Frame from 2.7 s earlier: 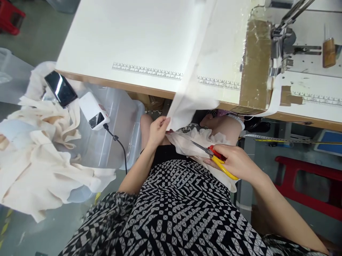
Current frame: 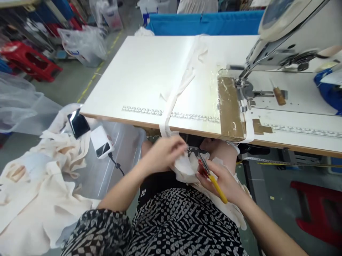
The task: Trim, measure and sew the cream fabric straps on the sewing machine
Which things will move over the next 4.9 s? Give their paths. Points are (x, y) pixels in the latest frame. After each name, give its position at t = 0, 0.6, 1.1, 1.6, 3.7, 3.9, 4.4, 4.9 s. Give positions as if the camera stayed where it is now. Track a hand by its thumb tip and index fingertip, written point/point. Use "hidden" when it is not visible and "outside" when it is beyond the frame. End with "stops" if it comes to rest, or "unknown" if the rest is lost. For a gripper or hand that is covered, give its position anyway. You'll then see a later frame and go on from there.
red and yellow scissors: (208, 173) (250, 196) (238, 192) (229, 190) (222, 180) (215, 181) (209, 174) (204, 174)
cream fabric strap: (172, 107) (170, 130) (254, 200) (195, 172) (189, 171) (188, 172) stops
cream fabric strap: (197, 51) (198, 51) (191, 84) (190, 98) (173, 101) (177, 104) stops
left hand: (189, 147)/(186, 149) (181, 74)/(178, 72) (175, 138)/(174, 141) (179, 165)/(176, 166) (157, 153)/(155, 153) (169, 164)/(170, 163) (185, 165)/(184, 168) (183, 164)/(180, 168)
right hand: (194, 170)/(202, 176) (228, 185)/(228, 192) unknown

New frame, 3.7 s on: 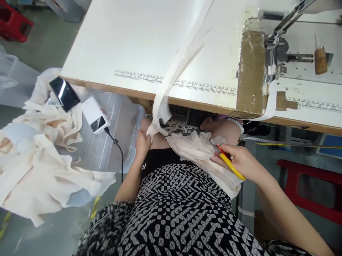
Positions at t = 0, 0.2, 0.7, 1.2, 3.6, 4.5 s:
red and yellow scissors: (223, 156) (215, 157) (210, 151) (205, 151) (223, 167) (200, 150)
cream fabric strap: (179, 64) (187, 64) (187, 64) (187, 64) (195, 155) (188, 154)
cream fabric strap: hidden hidden hidden hidden (204, 64) (202, 74)
left hand: (157, 130)/(155, 130) (170, 141)/(170, 139) (188, 141)/(185, 144) (186, 140)/(181, 145) (181, 144)/(177, 145) (179, 142)/(176, 146)
right hand: (209, 156)/(224, 158) (205, 160)/(217, 162) (200, 156)/(212, 158) (195, 155)/(211, 156) (210, 171)/(220, 172) (191, 153)/(207, 154)

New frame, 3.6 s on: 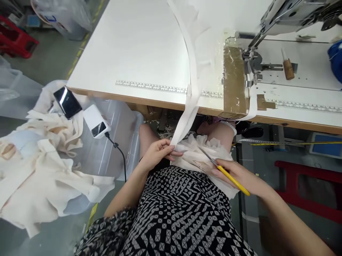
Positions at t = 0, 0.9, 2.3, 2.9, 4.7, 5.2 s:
red and yellow scissors: (220, 168) (197, 153) (214, 162) (209, 153) (216, 141) (215, 142)
cream fabric strap: (193, 75) (192, 83) (164, 124) hidden (193, 147) (229, 170)
left hand: (178, 146)/(175, 148) (177, 145)/(174, 149) (183, 152)/(186, 149) (189, 143)/(185, 147) (189, 148)/(186, 147) (156, 130)/(159, 125)
right hand: (208, 173)/(218, 174) (188, 156)/(204, 157) (201, 164)/(215, 167) (200, 160)/(211, 161) (191, 143)/(199, 146) unknown

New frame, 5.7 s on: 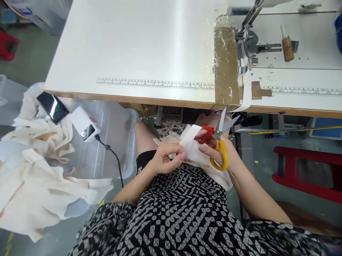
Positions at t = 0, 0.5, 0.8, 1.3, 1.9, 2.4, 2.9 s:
red and yellow scissors: (207, 137) (206, 138) (211, 149) (204, 147) (203, 148) (216, 144) (294, 77)
cream fabric strap: (192, 144) (182, 141) (180, 142) (179, 146) (179, 146) (183, 144) (174, 142)
left hand: (186, 154)/(184, 163) (183, 139)/(180, 141) (181, 137)/(180, 141) (181, 138)/(179, 143) (180, 139)/(179, 144) (178, 136)/(176, 142) (165, 122)/(165, 124)

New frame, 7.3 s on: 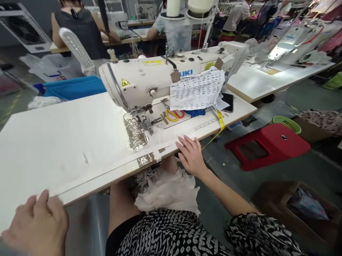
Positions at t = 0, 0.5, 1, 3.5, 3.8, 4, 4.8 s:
cream fabric strap: (126, 162) (132, 164) (135, 157) (129, 154) stops
yellow and white measuring tape: (221, 124) (221, 124) (221, 124) (227, 125) (225, 127) (223, 126) (202, 139)
right hand: (179, 154)/(174, 144) (173, 147)/(170, 138) (177, 146)/(172, 138) (181, 157)/(181, 156) (168, 156)/(172, 153) (172, 168)/(173, 168) (160, 177)/(161, 185)

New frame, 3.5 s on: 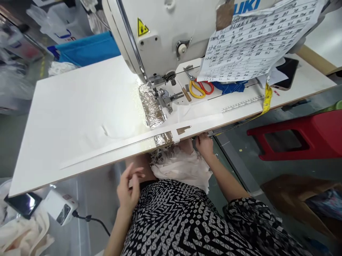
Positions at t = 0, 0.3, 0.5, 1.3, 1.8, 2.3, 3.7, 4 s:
yellow and white measuring tape: (266, 107) (262, 109) (261, 109) (237, 126) (198, 142) (196, 140) (213, 135) (213, 130)
left hand: (134, 175)/(134, 163) (154, 175)/(157, 164) (159, 173)/(164, 163) (147, 170)/(153, 168) (112, 160)/(110, 149) (125, 156)/(123, 145) (120, 154)/(108, 140) (150, 151)/(141, 136)
right hand: (196, 138)/(195, 137) (183, 135)/(186, 133) (185, 147)/(186, 148) (177, 161)/(177, 168) (134, 144)/(136, 146) (137, 138)/(141, 142) (148, 135)/(147, 137) (145, 136)/(145, 137)

